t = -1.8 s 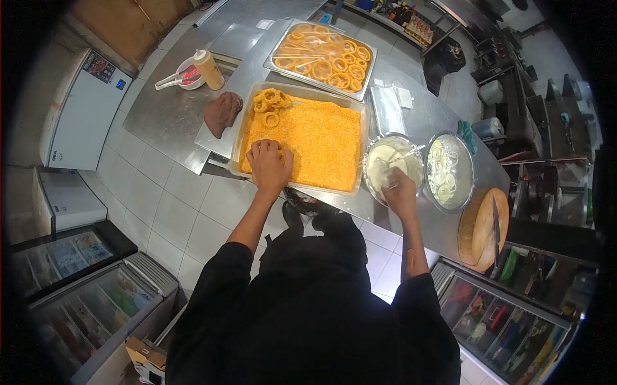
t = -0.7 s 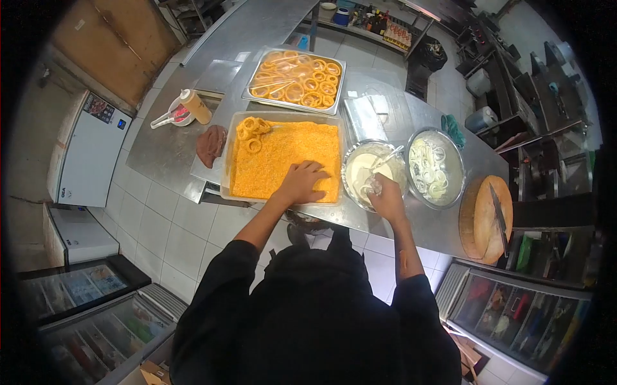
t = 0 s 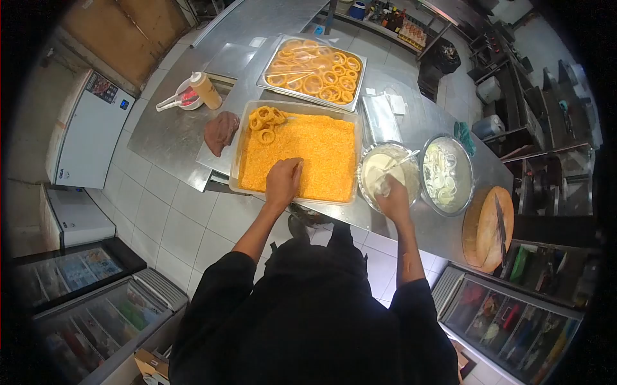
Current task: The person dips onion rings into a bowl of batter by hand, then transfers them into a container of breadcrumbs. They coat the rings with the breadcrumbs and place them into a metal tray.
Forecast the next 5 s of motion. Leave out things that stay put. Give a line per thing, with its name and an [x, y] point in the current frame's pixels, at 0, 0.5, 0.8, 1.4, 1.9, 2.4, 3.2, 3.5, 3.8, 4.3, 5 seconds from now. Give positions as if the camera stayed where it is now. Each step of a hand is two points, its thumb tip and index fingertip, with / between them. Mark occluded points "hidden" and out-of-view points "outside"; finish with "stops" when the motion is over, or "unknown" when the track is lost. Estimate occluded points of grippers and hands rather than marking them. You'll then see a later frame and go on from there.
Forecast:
small onion ring: hidden [384, 179] [383, 176] [324, 168] hidden hidden [323, 158] hidden hidden hidden hidden
left hand: [301, 164]/[299, 158] [303, 161]/[300, 153] [300, 162]/[294, 148] [303, 186]/[286, 159] [307, 183]/[303, 157] [332, 149]/[322, 157] [327, 170]/[324, 152] [341, 168]/[337, 153] [344, 183]/[339, 168] [340, 176]/[326, 149] [312, 179]/[306, 156]

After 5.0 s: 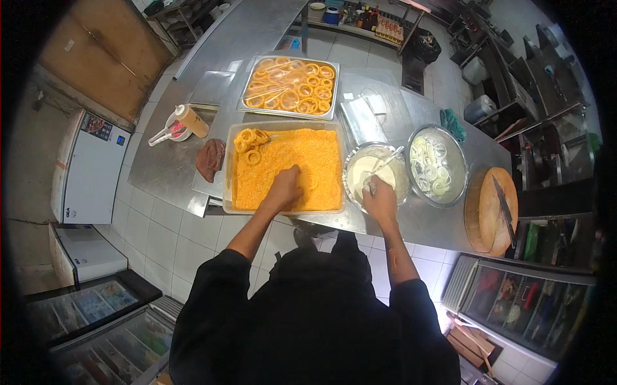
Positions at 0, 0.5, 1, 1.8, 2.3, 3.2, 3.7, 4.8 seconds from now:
small onion ring: hidden hidden hidden hidden [303, 184] [253, 158] stops
left hand: [302, 191]/[293, 170] [311, 198]/[299, 171] [323, 178]/[311, 162] [325, 170]/[318, 167] [313, 195]/[305, 182] [258, 160]/[253, 159] [267, 176]/[262, 178] [265, 175]/[260, 175]
right hand: [365, 188]/[370, 178] [365, 187]/[369, 179] [366, 187]/[370, 179] [364, 188]/[369, 180] [364, 187]/[369, 178] [372, 182]/[379, 169] [357, 181]/[358, 170] [367, 187]/[373, 176]

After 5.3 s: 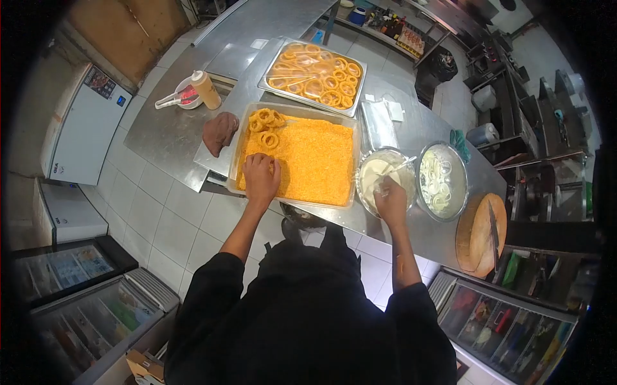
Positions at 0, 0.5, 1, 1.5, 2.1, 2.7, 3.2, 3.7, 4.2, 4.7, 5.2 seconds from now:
onion ring: hidden hidden hidden hidden [376, 189] [384, 175] [323, 169] stops
left hand: [276, 160]/[272, 158] [275, 160]/[271, 159] [275, 159]/[270, 158] [275, 158]/[272, 158] [276, 159]/[273, 159] [274, 161]/[270, 159] [293, 180]/[272, 162] [318, 182]/[304, 158] [310, 184]/[303, 163] [344, 154]/[347, 141] [340, 171]/[338, 151]
right hand: [376, 190]/[381, 179] [372, 194]/[378, 181] [370, 196]/[375, 182] [374, 189]/[383, 175] [370, 194]/[376, 179] [376, 177]/[383, 167] [372, 180]/[379, 167] [383, 186]/[392, 175] stops

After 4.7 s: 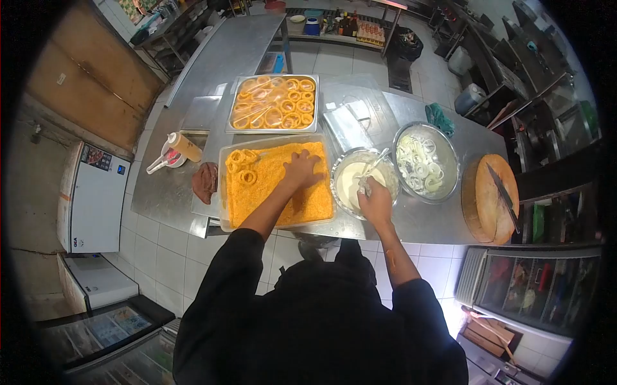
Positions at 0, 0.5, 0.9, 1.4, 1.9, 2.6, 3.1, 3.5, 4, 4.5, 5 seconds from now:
left hand: [317, 169]/[317, 156] [315, 187]/[310, 168] [318, 202]/[302, 174] [323, 192]/[305, 185] [295, 218]/[277, 194] [314, 208]/[302, 195] [294, 214]/[280, 193] [318, 203]/[304, 179] [318, 187]/[319, 174] [304, 204]/[303, 187] [303, 212]/[295, 203]

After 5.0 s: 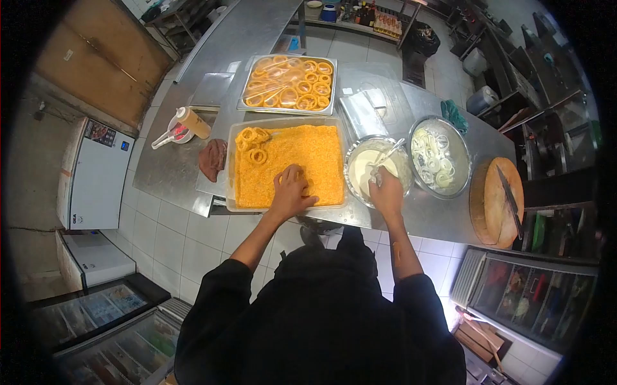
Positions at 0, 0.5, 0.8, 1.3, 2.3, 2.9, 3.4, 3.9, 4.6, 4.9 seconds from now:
onion ring: [302, 181] [314, 179] [314, 179] [314, 184] stops
left hand: [313, 196]/[306, 186] [301, 194]/[290, 174] [311, 185]/[303, 170] [320, 194]/[312, 182] [294, 166]/[293, 161] [299, 164]/[298, 161] [292, 160]/[293, 164] [302, 168]/[297, 168] [299, 165]/[293, 167] [293, 159]/[293, 163]

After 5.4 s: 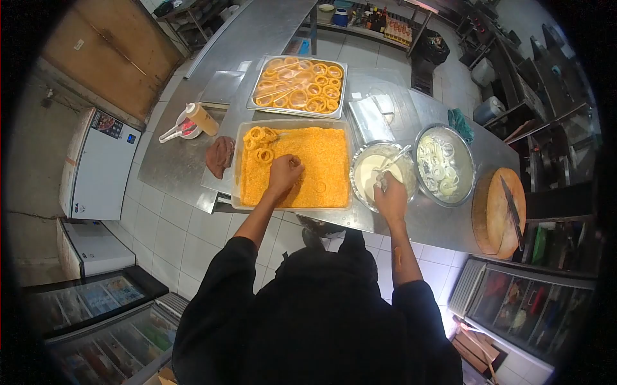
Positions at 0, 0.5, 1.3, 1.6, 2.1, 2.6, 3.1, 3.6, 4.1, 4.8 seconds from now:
onion ring: [321, 187] [321, 187] [321, 187] [321, 187] [321, 187] [317, 186] [318, 183] [305, 175] [280, 150] [280, 150]
left hand: [300, 163]/[296, 164] [279, 149]/[284, 157] [299, 216]/[304, 223] [309, 236]/[308, 242] [310, 194]/[303, 177] [323, 199]/[319, 188] [318, 191]/[313, 180] [313, 175]/[302, 175] [273, 161]/[264, 152] [282, 179]/[274, 177]

